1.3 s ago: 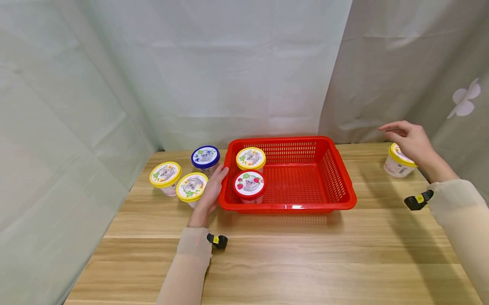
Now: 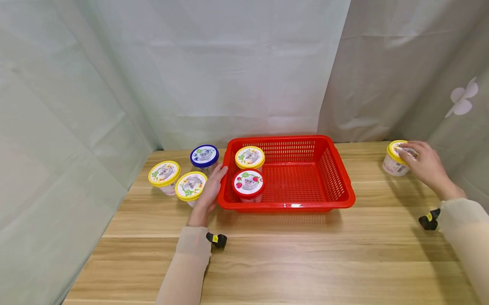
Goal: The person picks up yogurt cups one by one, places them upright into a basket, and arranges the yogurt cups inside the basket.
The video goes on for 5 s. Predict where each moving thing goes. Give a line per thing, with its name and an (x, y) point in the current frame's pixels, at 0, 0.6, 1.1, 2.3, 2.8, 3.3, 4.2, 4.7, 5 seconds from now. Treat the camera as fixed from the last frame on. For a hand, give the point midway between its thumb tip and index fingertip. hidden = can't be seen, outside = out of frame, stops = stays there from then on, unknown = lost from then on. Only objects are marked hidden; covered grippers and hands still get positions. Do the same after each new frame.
yogurt cup with yellow lid: (399, 158) (400, 158) (399, 158) (399, 158) (399, 155) (396, 153) (391, 146) (387, 142) (385, 141)
right hand: (394, 149) (393, 152) (392, 154) (392, 153) (392, 151) (389, 148) (384, 142) (380, 138) (377, 136)

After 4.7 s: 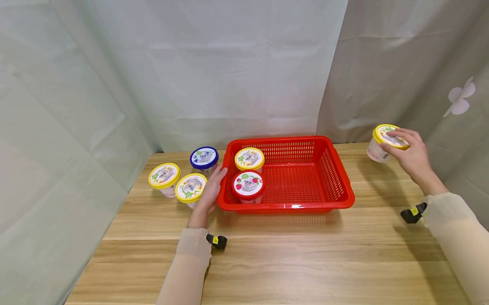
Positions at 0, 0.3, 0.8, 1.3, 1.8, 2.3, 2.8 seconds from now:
yogurt cup with yellow lid: (386, 142) (383, 141) (379, 136) (374, 132) (370, 130) (364, 125) (358, 123)
right hand: (379, 138) (375, 136) (371, 132) (367, 129) (363, 126) (356, 123) (349, 121)

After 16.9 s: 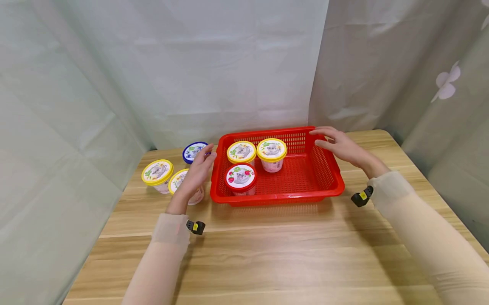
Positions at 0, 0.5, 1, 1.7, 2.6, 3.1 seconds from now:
left hand: (205, 149) (205, 149) (200, 151) (195, 156) (192, 161) (189, 162)
right hand: (305, 139) (310, 138) (315, 139) (322, 144) (321, 154) (319, 160)

